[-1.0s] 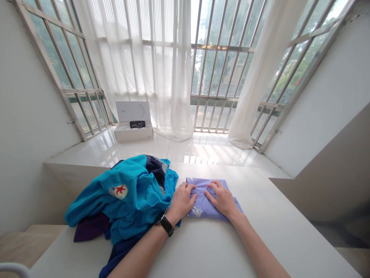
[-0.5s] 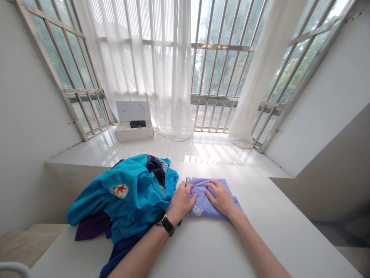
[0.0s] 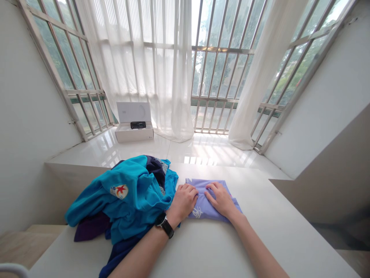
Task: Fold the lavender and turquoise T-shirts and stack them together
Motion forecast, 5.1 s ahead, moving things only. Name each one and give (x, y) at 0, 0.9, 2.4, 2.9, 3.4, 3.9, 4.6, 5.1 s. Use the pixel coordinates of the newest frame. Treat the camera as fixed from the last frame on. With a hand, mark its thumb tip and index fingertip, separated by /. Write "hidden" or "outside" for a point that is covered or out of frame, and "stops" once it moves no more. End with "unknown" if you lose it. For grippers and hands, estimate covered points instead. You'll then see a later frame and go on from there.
left hand: (197, 196)/(200, 195) (197, 195)/(196, 196) (196, 195)/(194, 195) (197, 195)/(193, 194) (195, 193)/(192, 192) (195, 194)/(188, 189) (193, 194)/(190, 191) (193, 193)/(190, 192)

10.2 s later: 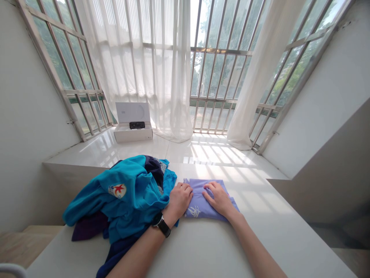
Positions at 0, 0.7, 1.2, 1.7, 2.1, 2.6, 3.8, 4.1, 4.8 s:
left hand: (192, 193)/(193, 192) (193, 193)/(193, 193) (195, 197)/(192, 199) (195, 198)/(195, 198) (193, 198)/(193, 196) (194, 198)/(193, 195) (197, 199)/(195, 189) (184, 186)/(186, 186) (188, 190)/(189, 185)
right hand: (204, 191)/(203, 189) (204, 192)/(203, 190) (204, 193)/(204, 191) (203, 194)/(202, 185) (208, 190)/(216, 179) (204, 191)/(206, 180) (213, 190)/(217, 180) (217, 188)/(218, 180) (222, 193)/(221, 194)

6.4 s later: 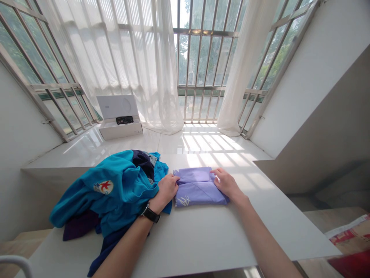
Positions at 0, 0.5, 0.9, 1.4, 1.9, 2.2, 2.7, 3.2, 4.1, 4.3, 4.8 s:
lavender T-shirt: (198, 186) (198, 186) (198, 187) (198, 186) (199, 187) (199, 190) (196, 191) (195, 178) (195, 189) stops
left hand: (174, 183)/(180, 179) (182, 180)/(183, 174) (186, 185)/(189, 180) (196, 195)/(200, 187) (197, 199)/(199, 188) (202, 208)/(197, 194) (190, 192)/(195, 192) (190, 181)/(190, 177) unknown
right hand: (217, 178)/(209, 173) (207, 179)/(207, 181) (198, 183)/(197, 173) (204, 179)/(204, 171) (207, 177)/(206, 172) (206, 176)/(205, 172) (208, 172)/(205, 171) (223, 167)/(205, 172) (202, 178)/(201, 176) stops

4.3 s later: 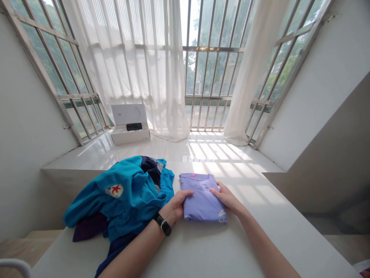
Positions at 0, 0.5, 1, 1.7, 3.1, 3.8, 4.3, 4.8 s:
lavender T-shirt: (202, 198) (203, 199) (203, 198) (203, 199) (203, 199) (209, 209) stops
left hand: (196, 193)/(196, 190) (197, 187)/(200, 187) (192, 191)/(184, 174) (199, 195)/(194, 181) unknown
right hand: (208, 188)/(210, 185) (207, 189)/(208, 183) (210, 189)/(214, 181) (206, 189)/(208, 178) (194, 201)/(202, 186) (206, 183)/(201, 182) (187, 187)/(186, 184) (189, 184)/(187, 184)

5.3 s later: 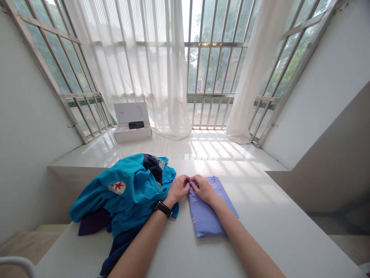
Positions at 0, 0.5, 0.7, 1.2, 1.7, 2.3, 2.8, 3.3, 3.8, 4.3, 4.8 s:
right hand: (192, 182)/(190, 183) (191, 182)/(190, 182) (191, 182)/(190, 183) (193, 183)/(190, 182) (194, 182)/(192, 182) (197, 183)/(198, 184) (215, 176)/(218, 181) (217, 180)/(218, 184) (218, 179)/(220, 183) (223, 181)/(218, 184) (219, 180)/(219, 184)

